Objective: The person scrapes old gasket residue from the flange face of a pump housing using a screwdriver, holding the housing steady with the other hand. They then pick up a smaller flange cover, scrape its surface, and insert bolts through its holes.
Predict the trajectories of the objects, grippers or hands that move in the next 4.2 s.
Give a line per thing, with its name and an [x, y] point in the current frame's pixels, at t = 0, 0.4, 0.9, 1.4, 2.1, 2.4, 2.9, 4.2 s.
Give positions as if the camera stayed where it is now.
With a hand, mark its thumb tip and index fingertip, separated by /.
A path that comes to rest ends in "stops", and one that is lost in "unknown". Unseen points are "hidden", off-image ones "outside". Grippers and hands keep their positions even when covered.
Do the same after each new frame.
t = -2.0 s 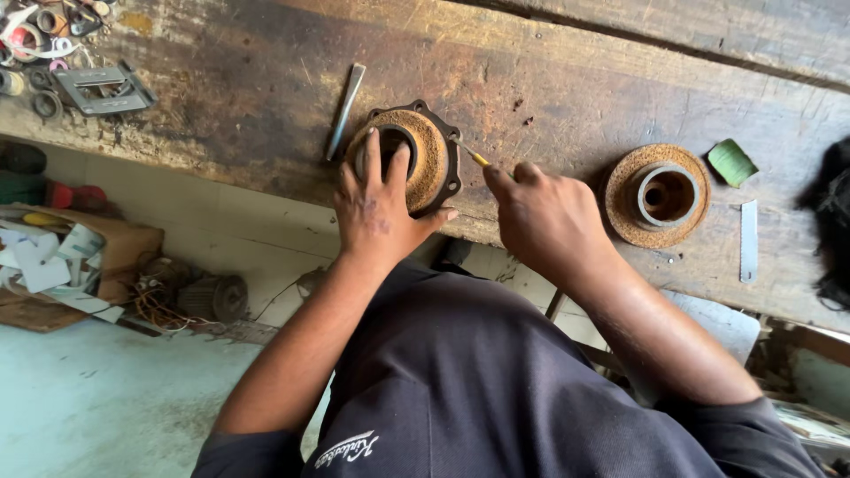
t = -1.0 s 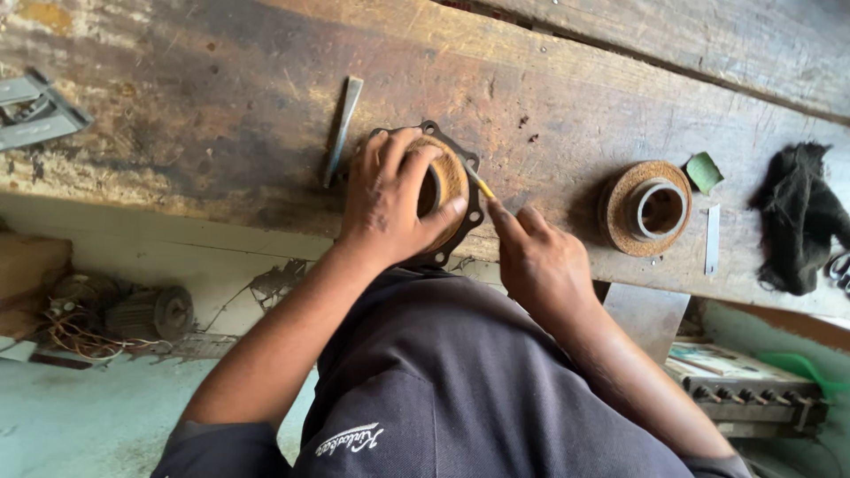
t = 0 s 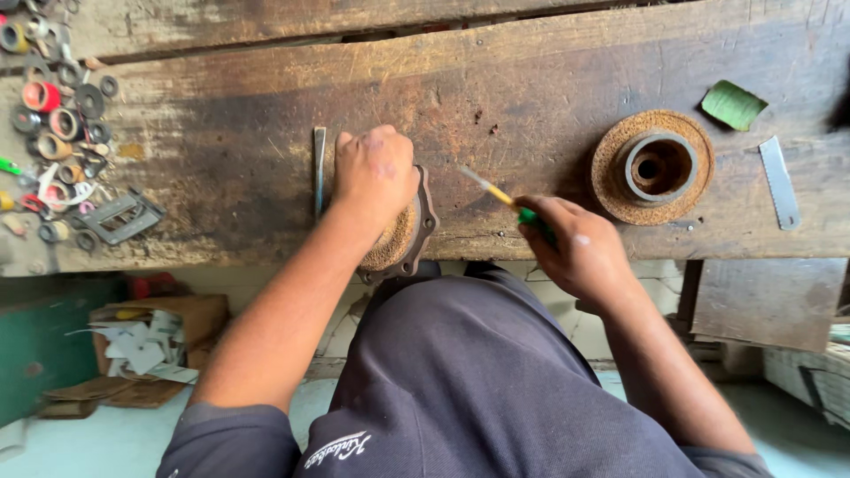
rusty flanged pump cover: [396, 226] [390, 224] [390, 224] [389, 226] [359, 221] [358, 222] [353, 219] [365, 203]
green-handled screwdriver: [509, 202] [470, 197] [464, 195] [466, 197] [426, 190] [422, 191] [436, 188] [477, 177]
left hand: [406, 169]/[396, 167] [406, 165]/[406, 159] [405, 167]/[405, 163] [407, 166]/[418, 155] [370, 179]/[382, 161] [372, 178]/[370, 163] [369, 167]/[375, 161] [299, 299]/[288, 282]
right hand: [520, 227]/[519, 201] [479, 214]/[467, 184] [473, 209]/[463, 176] [482, 215]/[463, 176] [444, 206]/[420, 169] [445, 211]/[425, 177] [454, 203]/[443, 173] [491, 198]/[484, 168]

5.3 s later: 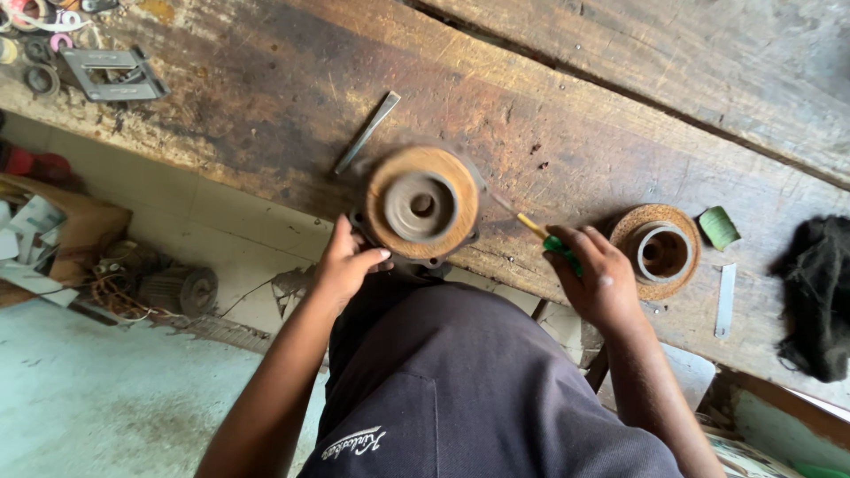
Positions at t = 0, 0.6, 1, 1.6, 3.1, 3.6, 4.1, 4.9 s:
rusty flanged pump cover: [420, 204] [457, 199] [505, 193] [478, 161] [159, 250] [112, 205] [138, 178] [338, 172]
green-handled screwdriver: [538, 231] [557, 250] [576, 266] [581, 274] [549, 228] stops
black rag: [817, 295] [817, 295] [817, 295] [817, 295] outside [447, 196] [433, 93] [462, 396]
left hand: [392, 239]/[374, 200] [425, 230]/[420, 188] [490, 223]/[497, 186] [471, 137]/[482, 124] [115, 236]/[119, 221] [86, 201]/[96, 188] [101, 177]/[116, 163] [326, 162]/[334, 154]
right hand: [546, 255]/[551, 227] [573, 275]/[584, 251] [594, 291]/[609, 269] [600, 304]/[617, 285] [686, 16]/outside [420, 196]/[424, 176] [409, 111]/[452, 76] [464, 383]/[436, 338]

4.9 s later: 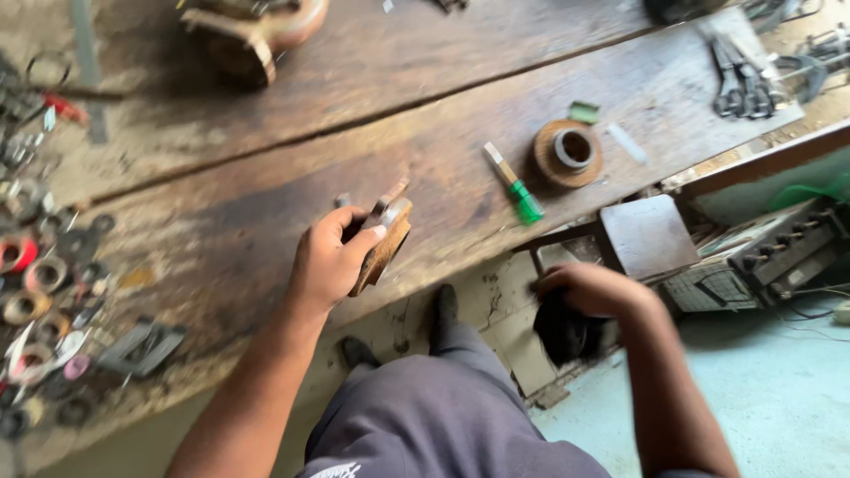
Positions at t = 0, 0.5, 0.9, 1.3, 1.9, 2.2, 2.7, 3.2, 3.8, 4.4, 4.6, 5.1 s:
rusty flanged pump cover: [380, 239] [438, 180] [444, 180] [445, 179] [401, 187] [400, 192] [426, 198] [427, 202] [424, 203] [431, 193] stops
green-handled screwdriver: [513, 183] [513, 183] [510, 178] [511, 175] [492, 207] [478, 235] [485, 240] [475, 204] [472, 190] [514, 210] [515, 200] [638, 124]
black rag: [568, 327] [714, 58] hidden hidden hidden hidden hidden hidden hidden [692, 80] stops
left hand: [380, 227]/[375, 224] [426, 164]/[419, 164] [429, 164]/[415, 169] [431, 161]/[418, 169] [381, 177]/[365, 183] [378, 195]/[372, 186] [425, 217]/[417, 194] [425, 224]/[416, 197] [421, 224]/[407, 196] [430, 217]/[421, 183] [435, 217]/[426, 189] [423, 205]/[414, 193]
right hand: [565, 300]/[521, 294] [692, 97]/[718, 67] [538, 202]/[525, 167] [530, 191]/[527, 176] [513, 212]/[505, 198] [493, 242]/[492, 230] [497, 253]/[497, 230] [499, 218]/[489, 196] [502, 201]/[482, 181] [520, 230]/[518, 212] [516, 224]/[517, 199] [628, 131]/[628, 118]

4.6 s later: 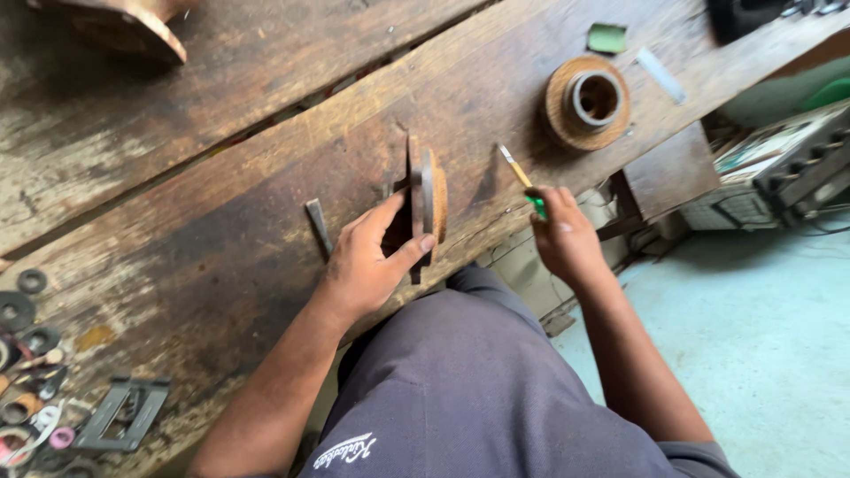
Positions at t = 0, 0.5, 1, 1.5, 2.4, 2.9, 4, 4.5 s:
rusty flanged pump cover: [422, 206] [424, 196] [441, 178] [449, 164] [420, 164] [430, 166] [428, 170] [422, 163]
green-handled screwdriver: [523, 181] [684, 60] [668, 43] stops
green sandpaper piece: [606, 39] [606, 39] [598, 20] [519, 96] [419, 159] [431, 157] [428, 162] hidden
left hand: [429, 238]/[412, 194] [412, 212]/[399, 192] [426, 192]/[419, 190] [428, 173]/[421, 177] [399, 182]/[412, 184] [408, 182]/[414, 180] [408, 187]/[414, 187] [392, 180]/[405, 181]
right hand: [526, 212]/[526, 181] [668, 72]/[670, 52] [610, 22]/outside [564, 89]/[544, 93] [459, 208]/[431, 206] [460, 195]/[440, 191] [463, 188]/[446, 190] [458, 189]/[446, 196]

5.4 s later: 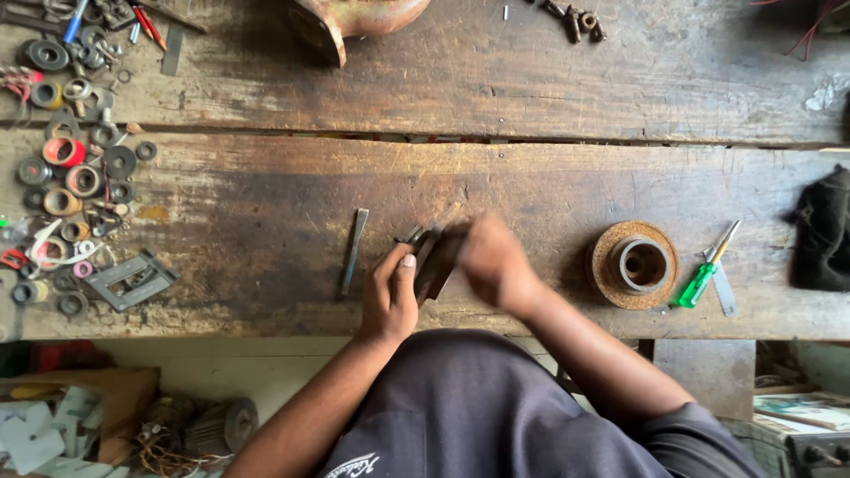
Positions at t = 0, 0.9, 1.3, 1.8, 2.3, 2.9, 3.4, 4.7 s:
green sandpaper piece: hidden [451, 262] [508, 209] [463, 235] [454, 242] [459, 243] [451, 241] [468, 223]
left hand: [408, 255]/[418, 257] [414, 259]/[422, 261] [416, 263]/[423, 264] [419, 265]/[427, 268] [415, 261]/[423, 263] [419, 261]/[427, 267] [413, 260]/[420, 265] [426, 269]/[433, 276]
right hand: [459, 272]/[438, 258] [450, 286]/[433, 285] [508, 207]/[490, 203] [475, 263]/[451, 255] [459, 275]/[438, 271] [466, 271]/[448, 265] [459, 276]/[444, 271] [480, 247]/[465, 241]

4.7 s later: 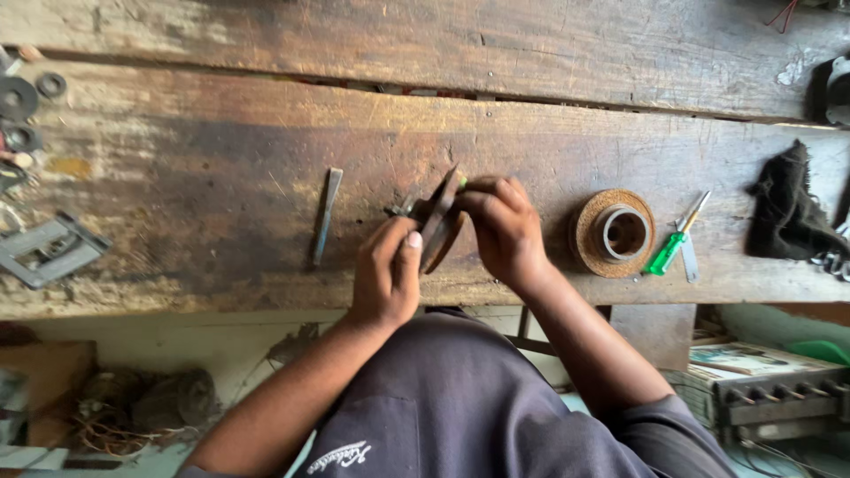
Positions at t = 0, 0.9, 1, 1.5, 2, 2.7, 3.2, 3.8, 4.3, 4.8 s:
rusty flanged pump cover: [440, 220] [442, 221] [440, 211] [430, 224] [433, 219] [427, 225] [429, 228] [420, 226] [415, 217] [419, 216]
green sandpaper piece: [461, 183] [467, 184] [459, 208] [451, 190] [460, 195] [450, 194] [457, 183] [445, 184] [442, 195] [456, 173]
left hand: [414, 233]/[419, 240] [416, 238]/[420, 237] [414, 234]/[418, 236] [401, 231]/[406, 234] [406, 230]/[414, 236] [396, 228]/[403, 228] [397, 228]/[402, 232] [387, 223]/[396, 229] [385, 223]/[394, 227] [382, 223]/[389, 227]
right hand: [472, 210]/[457, 203] [474, 211]/[459, 200] [456, 246]/[444, 232] [456, 216]/[465, 227] [471, 206]/[451, 196] [461, 202]/[444, 199] [460, 200]/[444, 190] [453, 195]/[434, 191] [456, 210]/[430, 204] [457, 180]/[442, 172]

